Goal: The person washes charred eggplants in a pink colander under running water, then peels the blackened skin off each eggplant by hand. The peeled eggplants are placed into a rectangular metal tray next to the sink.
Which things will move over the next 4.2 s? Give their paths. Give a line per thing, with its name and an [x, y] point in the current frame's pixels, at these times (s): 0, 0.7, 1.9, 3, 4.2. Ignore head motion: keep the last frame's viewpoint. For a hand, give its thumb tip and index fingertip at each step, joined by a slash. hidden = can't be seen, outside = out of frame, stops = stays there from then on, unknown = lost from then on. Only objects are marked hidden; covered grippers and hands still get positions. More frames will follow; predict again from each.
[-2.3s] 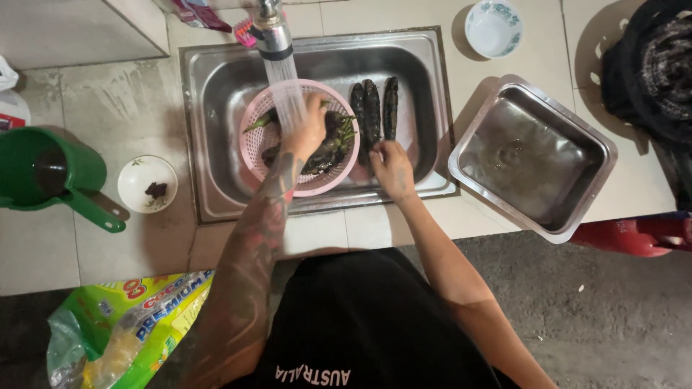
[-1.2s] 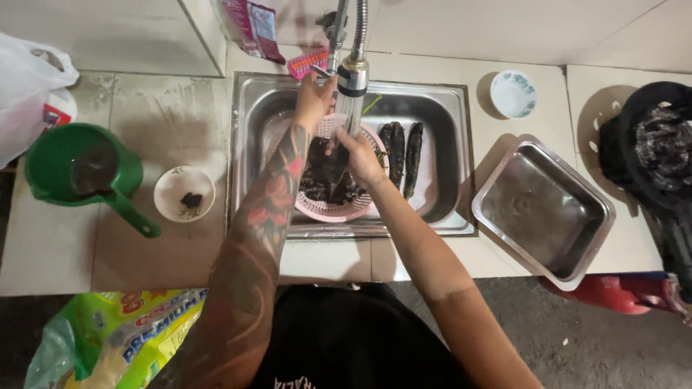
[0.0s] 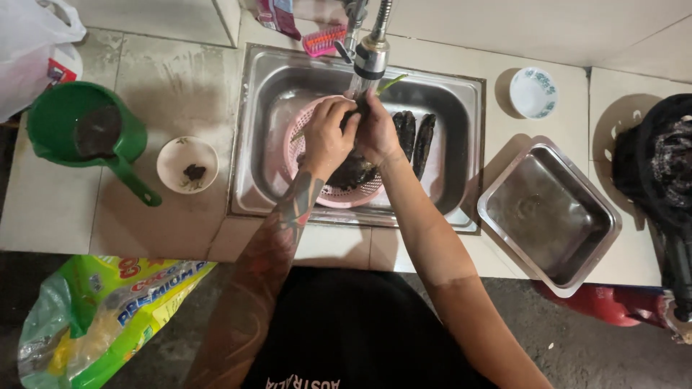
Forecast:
left hand: [359, 113]/[355, 106] [361, 113]/[354, 112] [353, 127]/[351, 123] [363, 111]/[361, 105] [365, 112]/[364, 105]
right hand: [372, 89]/[345, 90] [372, 91]/[350, 92] [387, 88]/[360, 91] [370, 97]/[357, 99] [381, 92]/[356, 93]

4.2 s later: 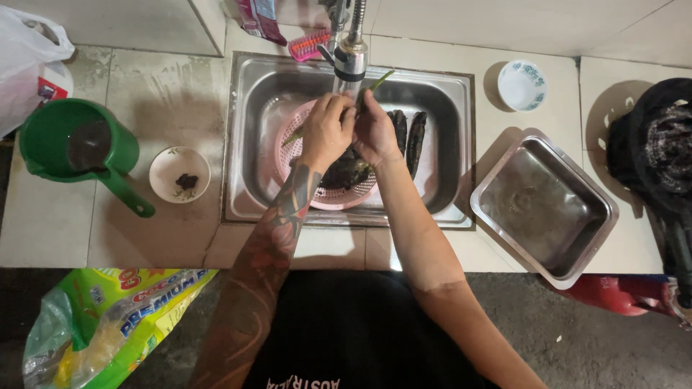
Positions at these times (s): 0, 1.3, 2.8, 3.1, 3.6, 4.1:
left hand: [353, 111]/[351, 104] [333, 108]/[336, 104] [351, 108]/[349, 106] stops

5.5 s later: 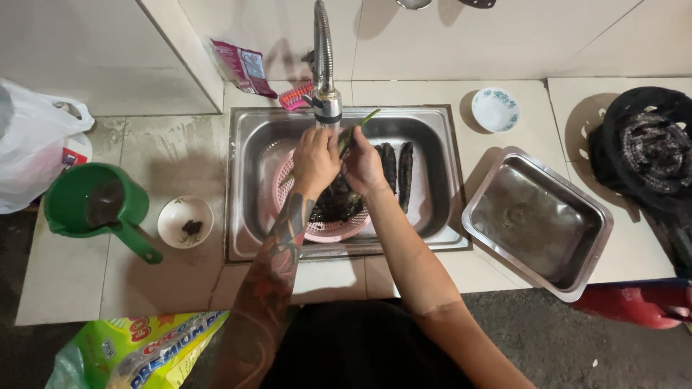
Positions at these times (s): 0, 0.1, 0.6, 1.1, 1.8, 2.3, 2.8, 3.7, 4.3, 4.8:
charred eggplant with long green stem: [343, 144] [344, 144] [338, 146] [343, 146] [351, 129] [333, 141] [339, 147] [341, 145] [346, 143] [346, 141]
left hand: [335, 137]/[332, 136] [338, 139]/[335, 138] [333, 134]/[332, 136] [340, 146]/[335, 148] [347, 147]/[339, 148] [332, 143]/[330, 131] [332, 139]/[329, 138] [340, 145]/[333, 142] [334, 148]/[331, 144] [326, 147]/[327, 143]
right hand: [359, 126]/[336, 128] [358, 126]/[336, 128] [349, 128]/[329, 128] [352, 128]/[343, 132] [363, 108]/[355, 115] [334, 130]/[337, 124] [342, 131]/[335, 133] [349, 121]/[342, 126] [352, 116]/[352, 122] [356, 110]/[355, 121]

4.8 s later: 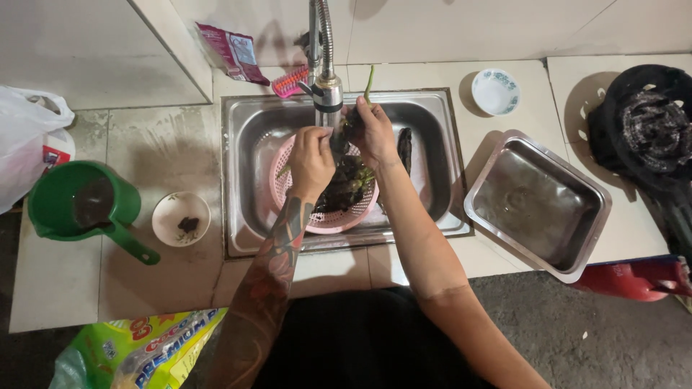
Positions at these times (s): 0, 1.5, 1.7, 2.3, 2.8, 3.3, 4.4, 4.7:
left hand: [327, 136]/[328, 132] [341, 127]/[338, 120] [330, 121]/[330, 117] [331, 123]/[328, 120] [336, 128]/[335, 119] [333, 122]/[329, 123] [338, 132]/[334, 131] [340, 129]/[335, 129]
right hand: [358, 96]/[356, 108] [350, 108]/[342, 117] [347, 109]/[336, 114] [346, 113]/[334, 114] [340, 116]/[336, 115] [345, 110]/[344, 115] stops

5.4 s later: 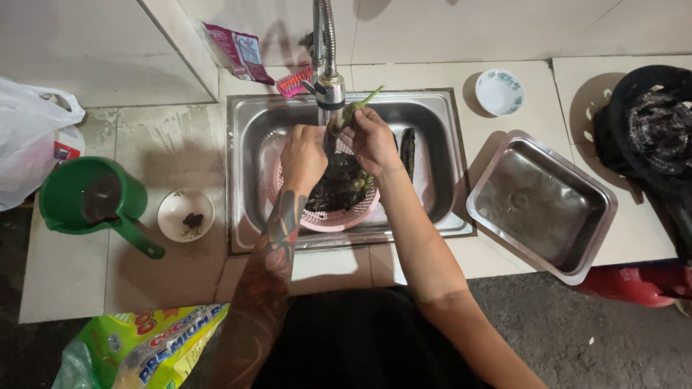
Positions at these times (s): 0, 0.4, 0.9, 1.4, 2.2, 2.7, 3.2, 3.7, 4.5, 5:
left hand: [320, 140]/[318, 135] [340, 129]/[336, 127] [338, 128]/[336, 127] [340, 124]/[338, 124] [338, 122]/[337, 122] [344, 129]/[337, 121] [344, 132]/[340, 133] [339, 135]/[333, 132] [341, 134]/[335, 129] [336, 127]/[332, 124]
right hand: [354, 108]/[353, 108] [353, 114]/[353, 113] [349, 114]/[357, 111] [351, 117]/[350, 115] [346, 118]/[345, 114] [347, 117]/[348, 112] [345, 118]/[346, 111] [347, 113]/[348, 108] [372, 100]/[362, 94] [375, 101]/[361, 93]

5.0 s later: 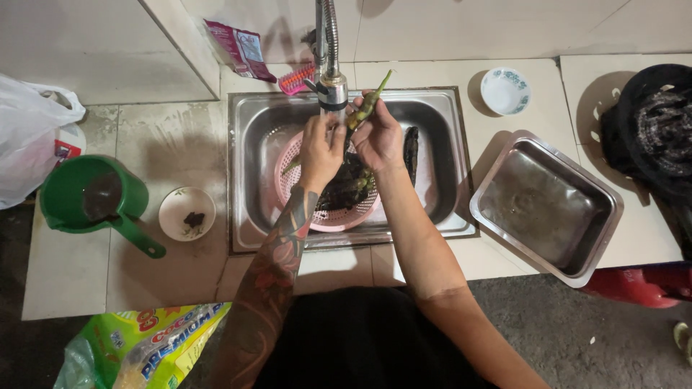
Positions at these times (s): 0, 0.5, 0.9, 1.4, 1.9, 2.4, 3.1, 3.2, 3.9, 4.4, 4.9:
left hand: [338, 125]/[334, 123] [335, 123]/[332, 124] [339, 132]/[334, 122] [343, 125]/[337, 122] [333, 118]/[334, 120] [333, 128]/[331, 124] [349, 131]/[343, 126] [346, 129]/[343, 128] [352, 140]/[342, 124] [339, 125]/[341, 124] [340, 118]/[343, 116]
right hand: [378, 99]/[364, 91] [378, 100]/[364, 90] [384, 98]/[368, 88] [362, 111]/[340, 113] [364, 111]/[347, 112] [368, 109]/[350, 110] [362, 108]/[339, 108] [361, 107]/[337, 110] [354, 110]/[347, 116] [344, 106]/[340, 108] [364, 108]/[351, 115]

